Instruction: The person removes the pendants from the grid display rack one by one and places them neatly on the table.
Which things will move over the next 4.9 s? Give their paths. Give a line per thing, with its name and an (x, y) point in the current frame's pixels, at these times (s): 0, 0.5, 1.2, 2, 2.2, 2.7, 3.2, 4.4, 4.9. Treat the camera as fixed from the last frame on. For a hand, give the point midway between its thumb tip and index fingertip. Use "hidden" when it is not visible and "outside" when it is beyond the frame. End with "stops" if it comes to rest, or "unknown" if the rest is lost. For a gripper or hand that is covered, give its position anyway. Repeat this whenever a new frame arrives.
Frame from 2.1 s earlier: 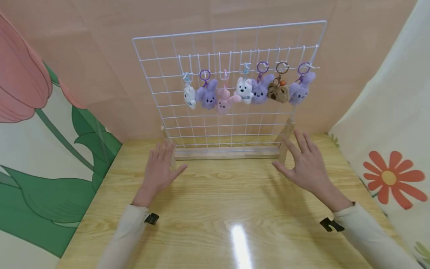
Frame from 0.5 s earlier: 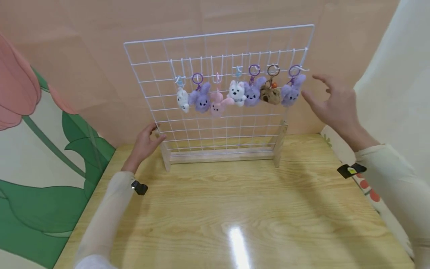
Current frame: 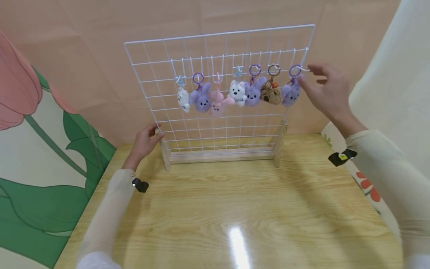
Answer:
purple plush bunny keychain: (290, 93) (290, 93) (291, 92) (298, 92) (299, 92) (305, 99) (305, 119) (300, 160) (299, 177)
right hand: (312, 71) (306, 72) (307, 74) (318, 72) (321, 71) (328, 76) (326, 101) (318, 147) (315, 163)

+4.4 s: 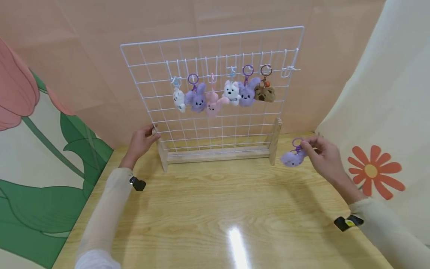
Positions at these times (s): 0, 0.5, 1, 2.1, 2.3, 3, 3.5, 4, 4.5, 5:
purple plush bunny keychain: (293, 158) (293, 174) (289, 185) (286, 194) (284, 193) (279, 190) stops
right hand: (311, 144) (307, 160) (307, 175) (299, 180) (296, 177) (290, 177) (288, 177) (291, 163) (296, 132) (294, 106)

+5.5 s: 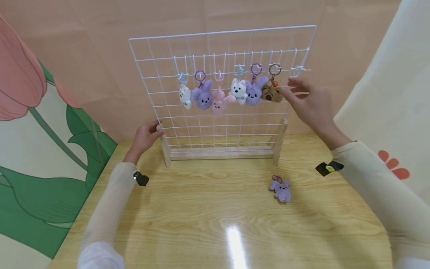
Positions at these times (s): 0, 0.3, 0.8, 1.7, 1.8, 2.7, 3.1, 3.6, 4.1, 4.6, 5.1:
brown plush capybara keychain: (272, 92) (272, 92) (271, 91) (271, 92) (272, 92) (274, 103) (273, 118) (267, 137) (267, 155) (264, 172) (262, 184)
right hand: (293, 86) (286, 80) (283, 76) (281, 74) (282, 74) (286, 87) (284, 102) (279, 124) (279, 144) (275, 163) (273, 176)

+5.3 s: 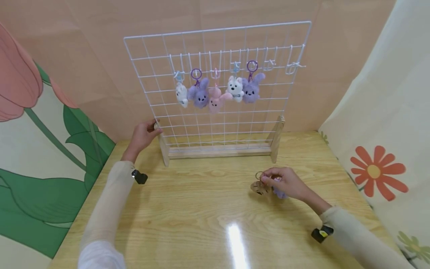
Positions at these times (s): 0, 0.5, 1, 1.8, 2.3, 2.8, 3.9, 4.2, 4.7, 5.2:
brown plush capybara keychain: (259, 187) (260, 197) (261, 193) (259, 188) stops
right hand: (270, 179) (270, 189) (268, 182) (264, 178) (263, 177) (267, 165) (276, 97) (275, 84) (265, 76) (262, 73)

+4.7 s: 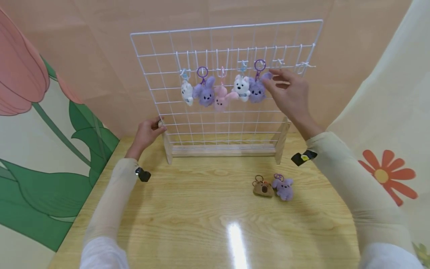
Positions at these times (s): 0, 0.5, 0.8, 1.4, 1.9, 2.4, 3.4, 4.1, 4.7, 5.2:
purple plush bunny keychain: (257, 90) (256, 90) (256, 90) (255, 89) (257, 89) (261, 90) (262, 102) (256, 124) (251, 147) (247, 161)
right hand: (273, 76) (269, 72) (268, 71) (270, 69) (272, 70) (277, 70) (280, 83) (271, 108) (264, 133) (260, 150)

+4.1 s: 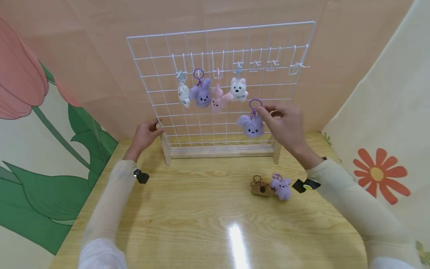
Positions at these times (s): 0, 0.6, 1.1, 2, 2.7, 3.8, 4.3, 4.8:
purple plush bunny keychain: (253, 125) (247, 147) (244, 161) (241, 184) (241, 195) (243, 191) stops
right hand: (266, 108) (259, 133) (256, 150) (251, 174) (253, 187) (253, 178) stops

